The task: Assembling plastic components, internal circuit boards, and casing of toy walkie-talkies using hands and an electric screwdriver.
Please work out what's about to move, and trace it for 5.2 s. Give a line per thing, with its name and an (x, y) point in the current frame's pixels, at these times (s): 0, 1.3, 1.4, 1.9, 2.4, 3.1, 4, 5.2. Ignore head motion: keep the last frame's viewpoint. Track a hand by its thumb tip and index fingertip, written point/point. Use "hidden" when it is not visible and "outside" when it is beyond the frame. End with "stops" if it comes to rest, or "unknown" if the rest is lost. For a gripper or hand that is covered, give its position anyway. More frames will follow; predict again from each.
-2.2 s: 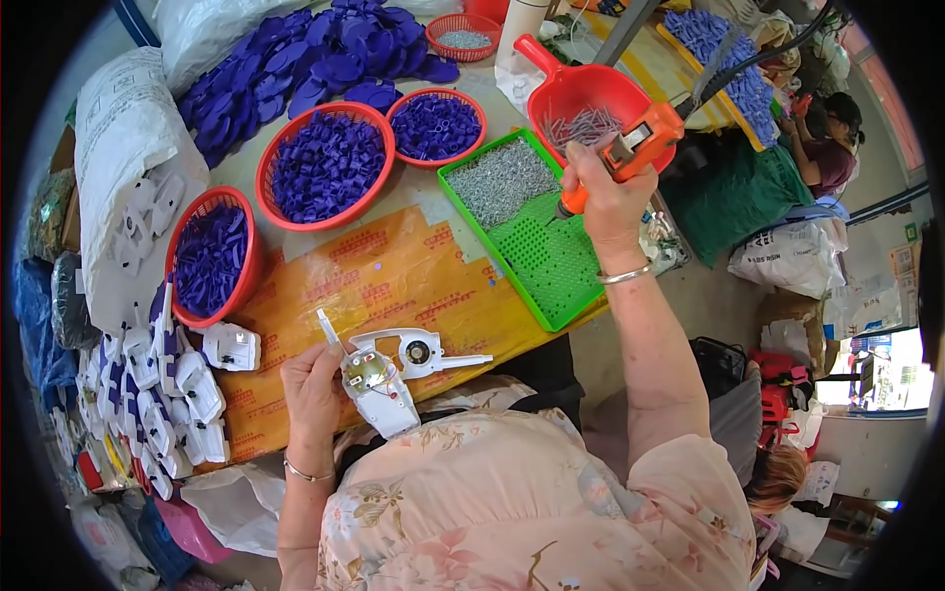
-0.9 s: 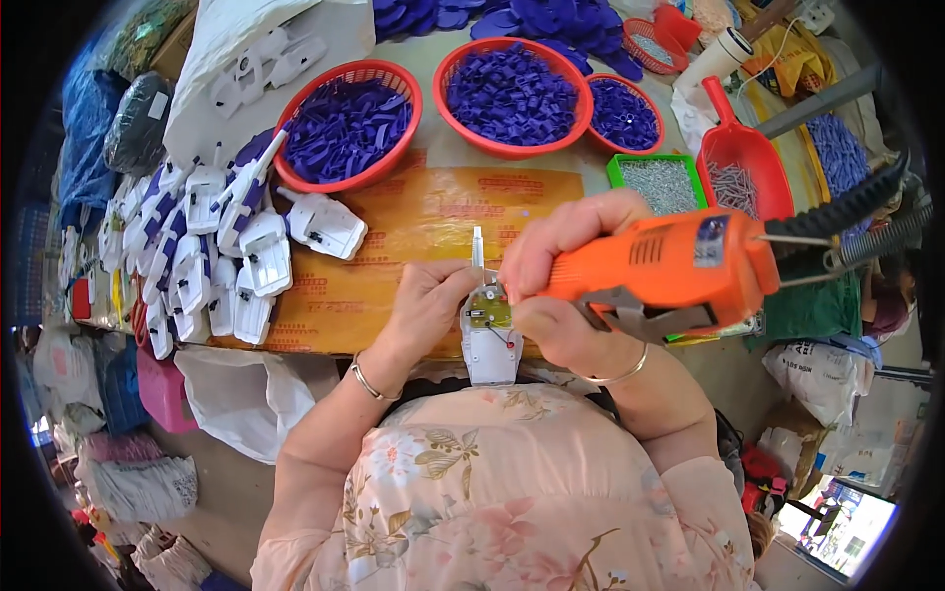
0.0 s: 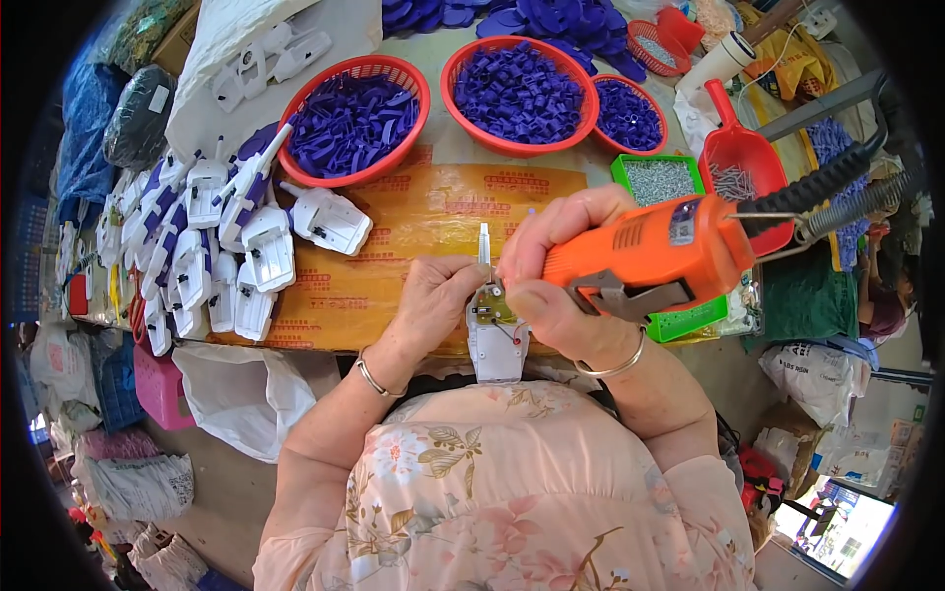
orange electric screwdriver: (638, 256) (664, 221) (666, 221) (655, 220) (654, 216) (655, 220) (681, 231) (638, 260)
left hand: (486, 268)/(491, 293) (493, 279)/(507, 281) (493, 280)/(508, 282) (491, 278)/(509, 282) (488, 281)/(507, 283) (487, 280)/(508, 281) (485, 275)/(504, 278) (490, 272)/(497, 295)
right hand: (496, 302)/(561, 230) (575, 240)/(613, 199) (572, 243)/(610, 203) (575, 239)/(604, 199) (558, 236)/(600, 202) (550, 242)/(606, 203) (592, 254)/(628, 214) (506, 306)/(575, 232)

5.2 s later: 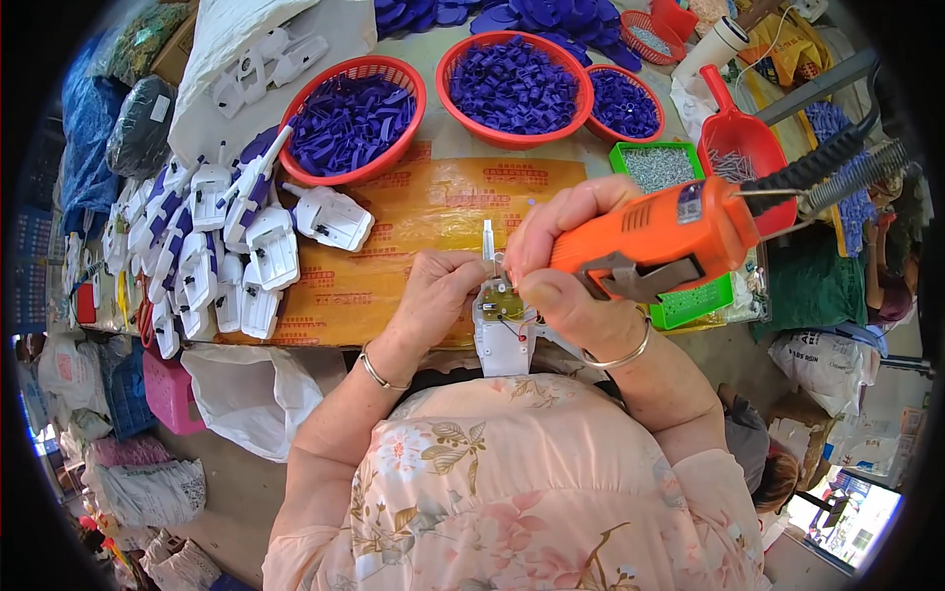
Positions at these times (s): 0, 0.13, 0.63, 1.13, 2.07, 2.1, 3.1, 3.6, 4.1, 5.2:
orange electric screwdriver: (638, 245) (636, 247) (596, 272) (704, 78) stops
white back casing with circuit board: (503, 322) (506, 321) (504, 343) (504, 321) (453, 288) (453, 287) (459, 274) (460, 283) (429, 275) (460, 284)
white front casing with speaker: (543, 331) (543, 331) (543, 331) (543, 331) (519, 298) (519, 298) (494, 269) (497, 280) (492, 287) (524, 307)
left hand: (491, 263)/(499, 287) (493, 263)/(498, 290) (498, 269)/(498, 296) (495, 306)/(514, 280) (450, 260)/(467, 245) (450, 259)/(466, 244) (461, 268)/(464, 236) (458, 255)/(463, 239) (433, 248)/(436, 230) (468, 267)/(471, 246)
right hand: (504, 291)/(570, 216) (495, 296)/(562, 217) (491, 315)/(520, 274) (730, 224)/(740, 160) (543, 288)/(525, 270) (541, 289)/(522, 270) (503, 288)/(488, 267) (516, 290)/(498, 267) (523, 306)/(515, 293) (519, 123)/(515, 108)

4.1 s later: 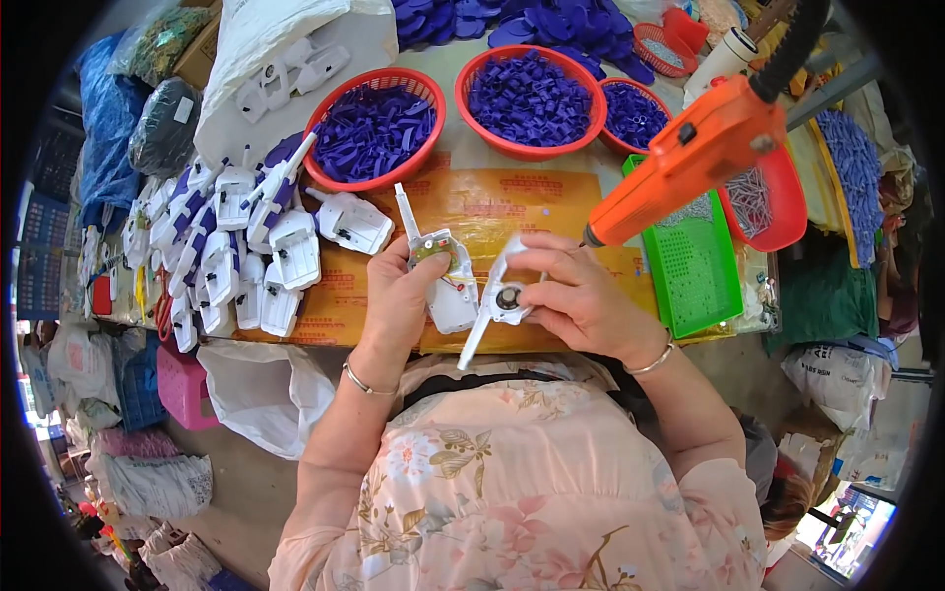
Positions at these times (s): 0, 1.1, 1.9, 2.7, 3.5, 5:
white back casing with circuit board: (444, 281) (475, 291) (476, 297) (496, 310) (495, 313) (500, 322)
white front casing with speaker: (505, 293) (535, 312) stops
purple plastic knob: hidden hidden (520, 175) (514, 261) (514, 266) (521, 281)
left hand: (448, 255)/(452, 238) (483, 274)/(485, 255) (487, 277)/(491, 258) (511, 291)/(516, 272) (508, 294)/(518, 277) (513, 305)/(524, 285)
right hand: (534, 312)/(527, 300) (532, 136)/(527, 121) (528, 164)/(510, 157) (523, 256)/(506, 252) (522, 261)/(506, 257) (529, 274)/(513, 271)

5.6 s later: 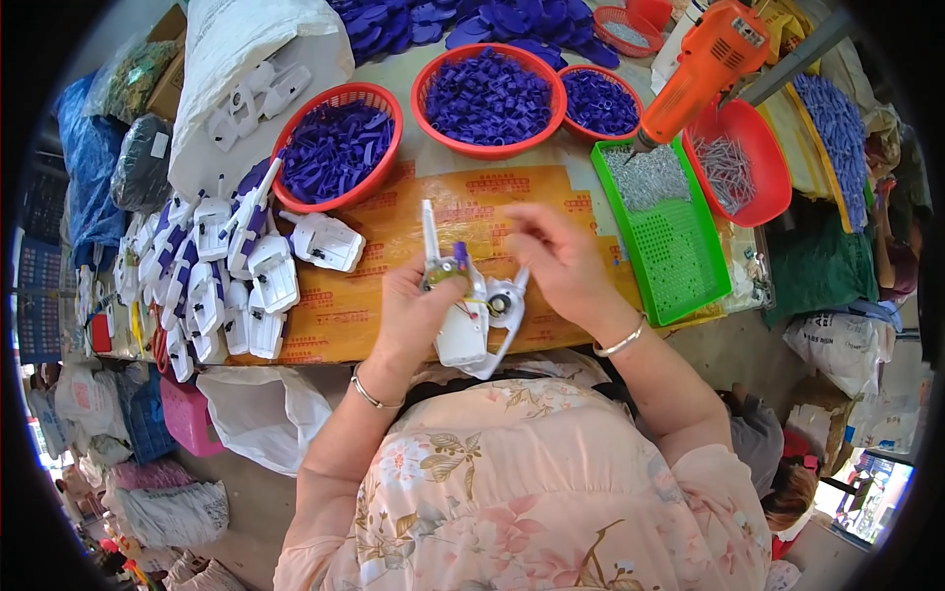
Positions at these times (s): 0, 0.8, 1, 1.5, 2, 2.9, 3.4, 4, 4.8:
white back casing with circuit board: (456, 307) (454, 278) (432, 263) (468, 284) (439, 274) (453, 279) (477, 270) (489, 256) (490, 249)
white front casing with speaker: (501, 315) (501, 255) (478, 272) (508, 243) (471, 276) (480, 278) (502, 267) (513, 253) (515, 246)
purple plastic knob: (459, 253) (436, 231) (437, 234) (441, 240) (440, 239) (453, 235) (484, 223) (497, 209) (497, 200)
left hand: (464, 282)/(470, 267) (451, 256)/(445, 234) (456, 256)/(451, 235) (470, 269)/(472, 248) (472, 273)/(466, 254) (460, 289)/(467, 247) (449, 288)/(454, 249) (362, 130)/(365, 122) (417, 243)/(423, 231)
right hand: (509, 252)/(501, 232) (489, 312)/(491, 240) (469, 320)/(483, 248) (497, 279)/(495, 236) (464, 317)/(483, 250) (466, 325)/(491, 242) (487, 309)/(507, 235) (490, 294)/(520, 223) (492, 287)/(519, 217)

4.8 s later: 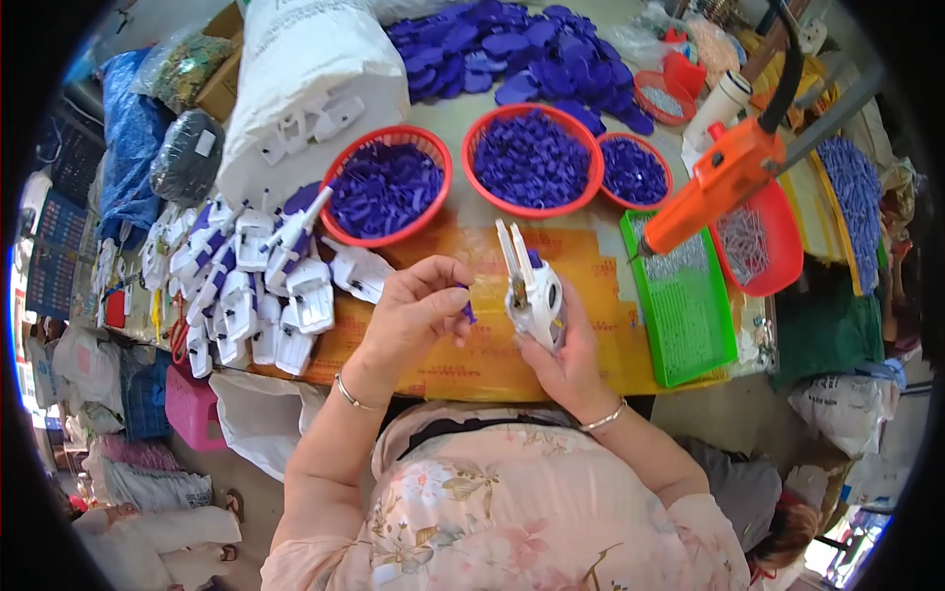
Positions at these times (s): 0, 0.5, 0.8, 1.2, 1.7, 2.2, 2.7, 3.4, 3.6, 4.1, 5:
white back casing with circuit board: (521, 303) (507, 307) (504, 306) (503, 303) (503, 304) (503, 306) (503, 312) (491, 326) (492, 330) (499, 335) (498, 341)
white front casing with speaker: (545, 303) (533, 305) (531, 306) (531, 305) (530, 305) (528, 307) (527, 312) (518, 325) (517, 327) (512, 330) (507, 336)
purple plastic knob: (533, 259) (518, 262) (517, 262) (516, 261) (515, 261) (514, 264) (511, 269) (492, 285) (489, 290) stops
purple plastic side button: (468, 309) (494, 321) (492, 313) (491, 307) (490, 304) (492, 307) (489, 311) (481, 330) (482, 336) hidden hidden
left hand: (459, 290)/(466, 280) (492, 326)/(492, 305) (495, 320)/(493, 302) (498, 314)/(491, 304) (497, 309)/(489, 303) (498, 313)/(489, 306) (501, 320)/(488, 310) (497, 347)/(503, 286) (497, 354)/(501, 290) (498, 355)/(500, 289) (493, 360)/(506, 297)
right hand: (519, 338)/(551, 276) (510, 340)/(550, 281) (508, 342)/(550, 281) (508, 341)/(551, 279) (507, 342)/(551, 278) (508, 342)/(551, 279) (504, 344)/(546, 283) (502, 362)/(532, 294) (504, 365)/(531, 297) (509, 361)/(536, 299) (504, 373)/(537, 307)

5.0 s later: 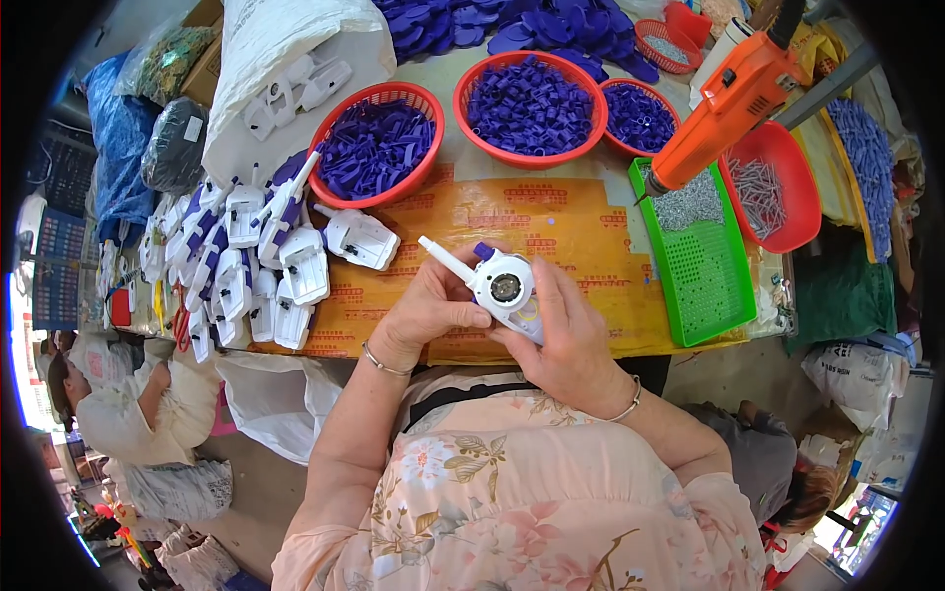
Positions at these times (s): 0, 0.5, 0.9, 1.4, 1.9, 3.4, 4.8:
white back casing with circuit board: (501, 300) (501, 299) (503, 295) (485, 260) (472, 297) (511, 295) (494, 359)
white front casing with speaker: (509, 294) (510, 293) (510, 288) (483, 271) (465, 326) (521, 293) (495, 350)
purple plastic knob: (483, 251) (485, 252) (485, 250) (435, 226) (390, 283) (549, 253) (515, 308)
purple plastic side button: hidden hidden hidden hidden hidden (492, 275) (474, 316)
left hand: (495, 321)/(507, 252) (495, 322)/(508, 252) (505, 312)/(507, 248) (469, 277)/(467, 227) (444, 341)/(427, 261) (497, 315)/(487, 266) (496, 272)/(501, 284)
right hand: (509, 335)/(540, 261) (508, 335)/(540, 261) (511, 327)/(539, 255) (531, 304)/(530, 275) (523, 348)/(527, 333) (532, 291)/(531, 271) (607, 106)/(604, 98)

